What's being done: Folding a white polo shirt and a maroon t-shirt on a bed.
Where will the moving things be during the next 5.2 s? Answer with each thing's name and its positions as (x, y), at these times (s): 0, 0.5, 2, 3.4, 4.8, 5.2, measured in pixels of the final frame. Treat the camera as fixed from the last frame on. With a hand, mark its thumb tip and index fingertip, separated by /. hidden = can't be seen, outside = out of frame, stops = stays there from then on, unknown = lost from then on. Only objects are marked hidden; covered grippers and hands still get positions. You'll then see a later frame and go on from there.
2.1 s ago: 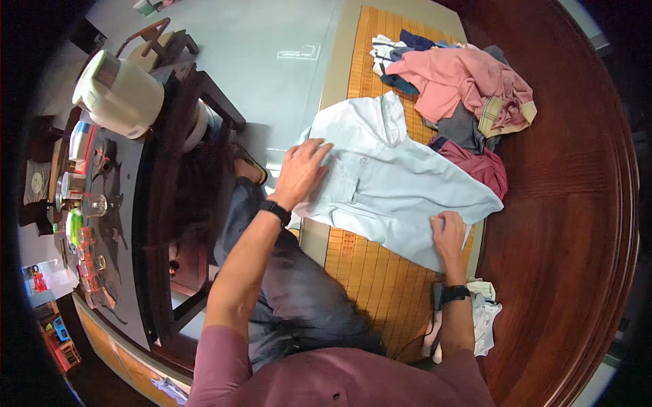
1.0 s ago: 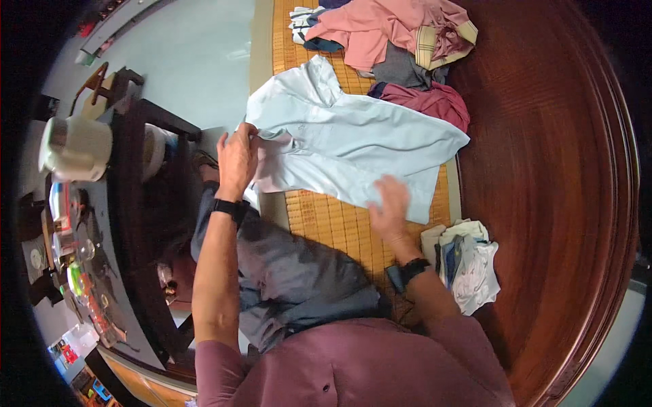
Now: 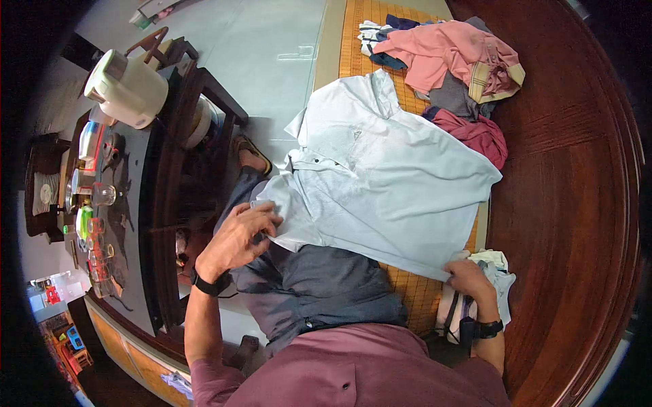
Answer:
white polo shirt: (382, 183) (376, 177) (376, 176) (376, 173) (364, 125) (367, 124)
left hand: (267, 239)/(269, 231) (269, 242)/(275, 227) (267, 257)/(267, 250) (265, 247)/(267, 236) (297, 127)/(291, 113) (303, 125)/(302, 126)
right hand: (453, 280)/(449, 273) (459, 273)/(459, 265) (466, 270)/(464, 264) (462, 268)/(456, 263) (387, 94)/(399, 100) (398, 95)/(407, 100)

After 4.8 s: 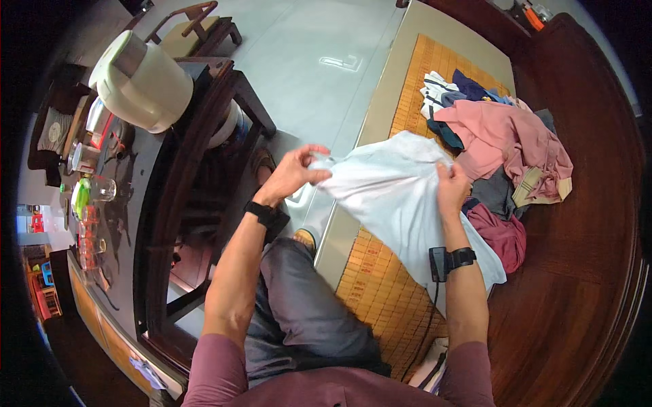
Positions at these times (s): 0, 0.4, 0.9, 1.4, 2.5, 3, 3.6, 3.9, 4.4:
white polo shirt: (402, 198) (407, 198) (388, 243) (392, 235) (389, 252) (388, 250) (391, 251) stops
left hand: (333, 182)/(331, 159) (340, 180)/(338, 177) (309, 187)/(310, 189) (324, 183)/(320, 180) (312, 221)/(310, 218) (316, 179)/(315, 173) (332, 182)/(330, 192) (329, 189)/(327, 194) (325, 190)/(323, 187)
right hand: (436, 169)/(445, 177) (447, 174)/(452, 181) (347, 341)/(346, 334) (476, 293)/(483, 297) (385, 278)/(385, 263) (467, 290)/(480, 289) (466, 302)/(473, 306) (464, 299)/(472, 304) (474, 293)/(472, 289)

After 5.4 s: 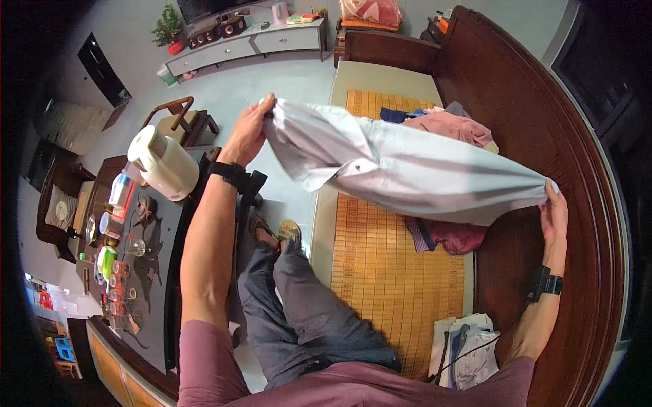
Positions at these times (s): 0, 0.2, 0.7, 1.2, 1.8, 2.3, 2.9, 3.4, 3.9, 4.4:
white polo shirt: (397, 168) (403, 146) (379, 258) (383, 251) (364, 252) (358, 256) (361, 255) (362, 249) (358, 250) (355, 251)
left hand: (269, 98)/(279, 109) (273, 124)/(287, 132) (290, 247)/(288, 244) (292, 249)/(291, 244) (312, 232)/(308, 225) (302, 249)/(297, 246) (297, 249)/(299, 240) (308, 241)/(304, 236) (304, 242)/(297, 242) (301, 253)/(300, 248)
right hand: (548, 184)/(542, 182) (539, 207)/(533, 203) (477, 296)/(479, 292) (344, 249)/(346, 243) (368, 198)/(371, 189) (349, 194)/(349, 188) (366, 189)/(368, 185) (360, 194)/(358, 189) (352, 190)/(352, 187) (349, 191)/(347, 186)

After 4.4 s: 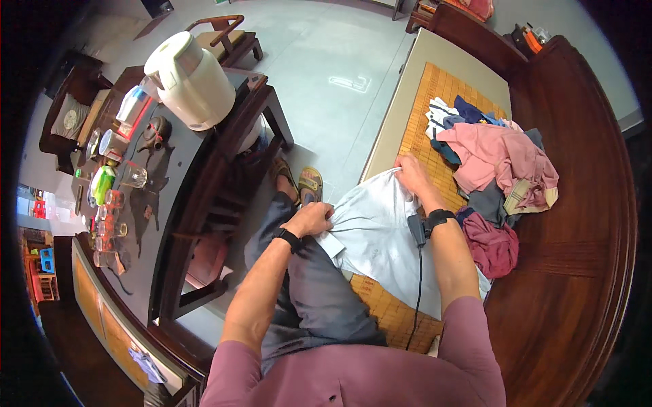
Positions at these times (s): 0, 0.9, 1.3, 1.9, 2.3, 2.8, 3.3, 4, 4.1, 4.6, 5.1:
white polo shirt: (387, 239) (602, 231) (576, 282) (554, 284) (609, 280) (473, 121) (505, 166) (384, 264) (383, 265) (380, 262) (374, 274)

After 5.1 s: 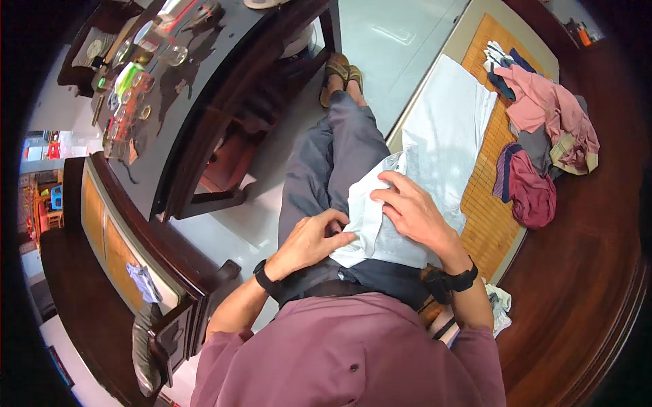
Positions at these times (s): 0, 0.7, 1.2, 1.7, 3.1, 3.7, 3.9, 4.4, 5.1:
white polo shirt: (433, 168) (428, 155) (429, 164) (436, 158) (436, 157) (439, 154) (436, 154) (433, 155) (427, 153)
left hand: (350, 238)/(343, 222) (353, 280)/(352, 267) (379, 174)/(374, 164) (385, 162)/(382, 159) (390, 168)/(389, 165) (392, 167)/(389, 163) (390, 165)/(390, 162) (388, 193)/(396, 177) (370, 174)/(369, 171)
right hand: (389, 206)/(380, 195) (391, 188)/(390, 185) (393, 204)/(393, 197) (397, 173)/(397, 164) (401, 175)/(399, 169) (406, 168)/(408, 165) stops

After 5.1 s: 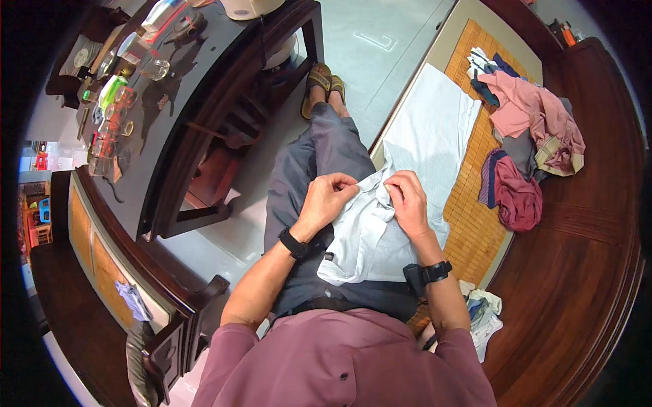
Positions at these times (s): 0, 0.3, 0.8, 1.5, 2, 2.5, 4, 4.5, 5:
left hand: (356, 189)/(354, 186) (354, 190)/(351, 185) (365, 171)/(367, 170) (366, 172)/(365, 167) (365, 169)/(365, 172) (371, 175)/(366, 173) (375, 179)/(370, 177) (372, 178)/(373, 177) (369, 175)/(373, 175)

